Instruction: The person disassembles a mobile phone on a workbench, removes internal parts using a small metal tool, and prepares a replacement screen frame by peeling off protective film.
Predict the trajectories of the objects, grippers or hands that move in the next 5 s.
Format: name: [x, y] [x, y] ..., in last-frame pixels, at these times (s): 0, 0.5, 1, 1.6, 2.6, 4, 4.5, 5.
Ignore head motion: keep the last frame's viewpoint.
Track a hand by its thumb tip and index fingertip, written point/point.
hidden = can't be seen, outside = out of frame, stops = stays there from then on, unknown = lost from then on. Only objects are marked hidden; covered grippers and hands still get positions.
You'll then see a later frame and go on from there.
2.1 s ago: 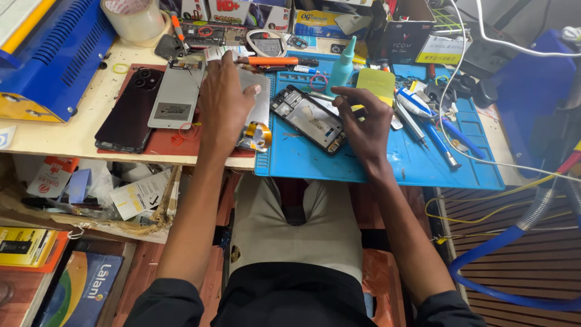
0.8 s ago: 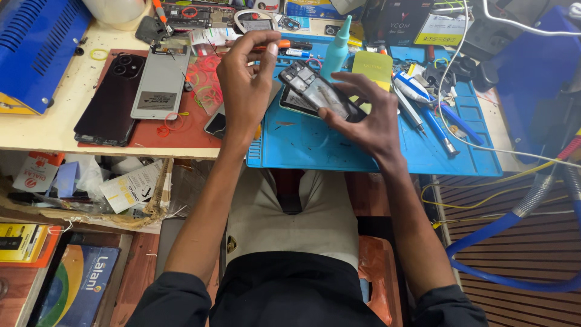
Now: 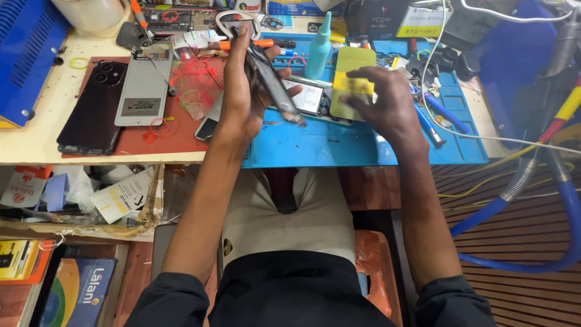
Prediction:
black phone mid-frame with metal plate: [271, 80] [266, 87] [222, 74] [198, 66] [225, 69] [257, 88] [258, 103] [259, 129]
silver-backed display panel with orange flex cable: [209, 124] [209, 124] [209, 124] [233, 128] [301, 98] [321, 126] stops
yellow protective film: [352, 83] [362, 58] [356, 70] stops
metal tweezers: [310, 84] [310, 84] hidden hidden hidden [317, 82] [323, 30] [274, 88]
left hand: [241, 34]/[255, 31] [239, 36]/[266, 33] [182, 21]/[211, 2] [135, 9]/outside [170, 11]/[229, 4] [224, 37]/[262, 38] [229, 36]/[265, 51] [268, 67]/[277, 63]
right hand: [340, 99]/[352, 73] [392, 77]/[380, 64] [272, 134]/[245, 113] [261, 126]/[241, 119] [307, 91]/[286, 63] [346, 87]/[340, 79] [339, 64]/[334, 66] [290, 107]/[286, 106]

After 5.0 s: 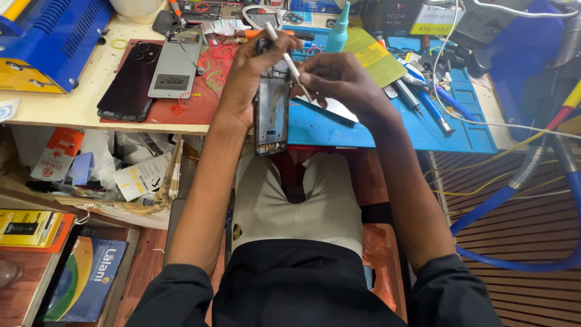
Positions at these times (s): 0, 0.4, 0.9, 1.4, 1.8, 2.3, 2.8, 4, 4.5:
black phone mid-frame with metal plate: [272, 104] [256, 102] [259, 109] [279, 91] [295, 61] [299, 63] [304, 64] [305, 68] [313, 72]
metal tweezers: [289, 62] [259, 65] [304, 66] [317, 52] [322, 53] [324, 56] [327, 58] [326, 63] [329, 66]
left hand: [285, 42]/[293, 41] [236, 17]/[249, 44] [290, 45]/[295, 54] [328, 60]/[323, 49] [330, 62]/[325, 52] [334, 64]/[325, 64] [336, 68]/[326, 66] [331, 74]/[328, 62] [332, 76]/[328, 67]
right hand: [303, 80]/[299, 82] [296, 105]/[292, 102] [329, 58]/[326, 49] [345, 32]/[337, 24] [338, 36]/[335, 25] [342, 39]/[341, 29] [340, 44]/outside [339, 48]/[373, 17] [341, 55]/[363, 30]

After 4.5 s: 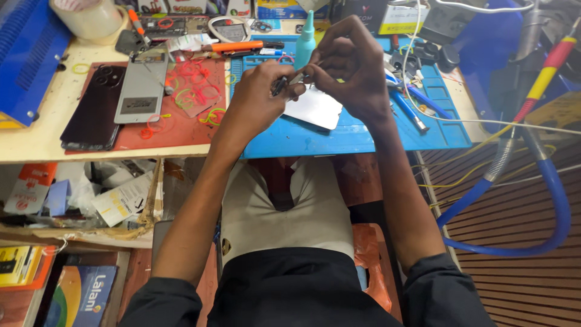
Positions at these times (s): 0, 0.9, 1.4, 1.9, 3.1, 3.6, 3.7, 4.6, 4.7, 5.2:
black phone mid-frame with metal plate: [279, 88] [235, 91] [232, 103] stops
metal tweezers: [298, 78] [268, 42] [280, 39] [305, 57] [290, 66] [292, 71] [293, 70] stops
left hand: [302, 88]/[297, 79] [278, 47]/[256, 54] [290, 45]/[276, 45] [310, 58]/[316, 50] [300, 58]/[305, 49] [309, 63]/[305, 53] [311, 63]/[308, 55] stops
right hand: [307, 68]/[325, 42] [317, 66]/[333, 54] [313, 72]/[328, 61] [323, 63]/[332, 53] [318, 51]/[318, 50] [315, 61]/[321, 45] [315, 59]/[318, 50] [321, 54]/[320, 50] stops

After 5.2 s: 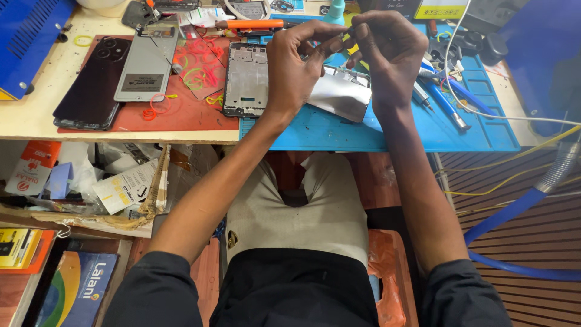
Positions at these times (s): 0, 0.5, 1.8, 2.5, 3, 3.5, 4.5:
metal tweezers: [327, 45] [326, 49] [324, 50] [314, 48] [315, 48] [328, 44] [312, 53]
left hand: [343, 40]/[345, 28] [343, 41]/[343, 27] [350, 38]/[340, 35] [341, 36]/[322, 45] [343, 34]/[315, 53] [344, 40]/[329, 34] [339, 40]/[323, 50]
right hand: [357, 27]/[357, 21] [361, 27]/[359, 22] [354, 27]/[353, 26] [359, 33]/[368, 27] [360, 36]/[358, 37] [372, 26]/[382, 15] [375, 36]/[371, 46]

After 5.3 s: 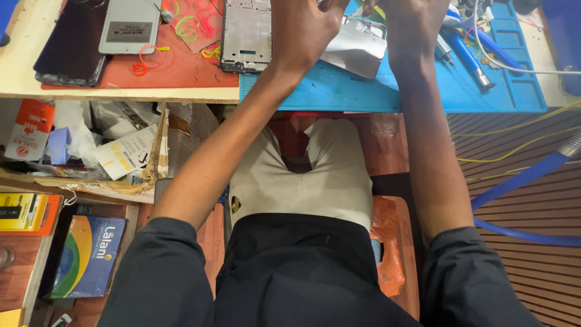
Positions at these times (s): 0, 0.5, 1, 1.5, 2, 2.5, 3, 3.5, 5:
metal tweezers: [323, 4] outside outside outside outside outside outside outside outside
left hand: outside/[344, 4] outside outside outside outside outside outside outside outside

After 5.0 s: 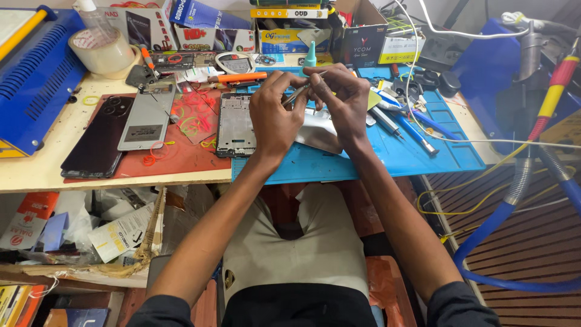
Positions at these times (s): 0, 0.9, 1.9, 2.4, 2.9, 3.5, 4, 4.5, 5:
left hand: [309, 88]/[301, 85] [310, 88]/[302, 88] [309, 90]/[303, 87] [310, 93]/[314, 81] stops
right hand: [313, 78]/[308, 71] [313, 80]/[308, 75] [314, 79]/[307, 75] [328, 75]/[328, 62] [333, 77]/[328, 69] [333, 78]/[329, 70] [332, 79]/[328, 70] [336, 77]/[335, 71] [335, 76]/[336, 62]

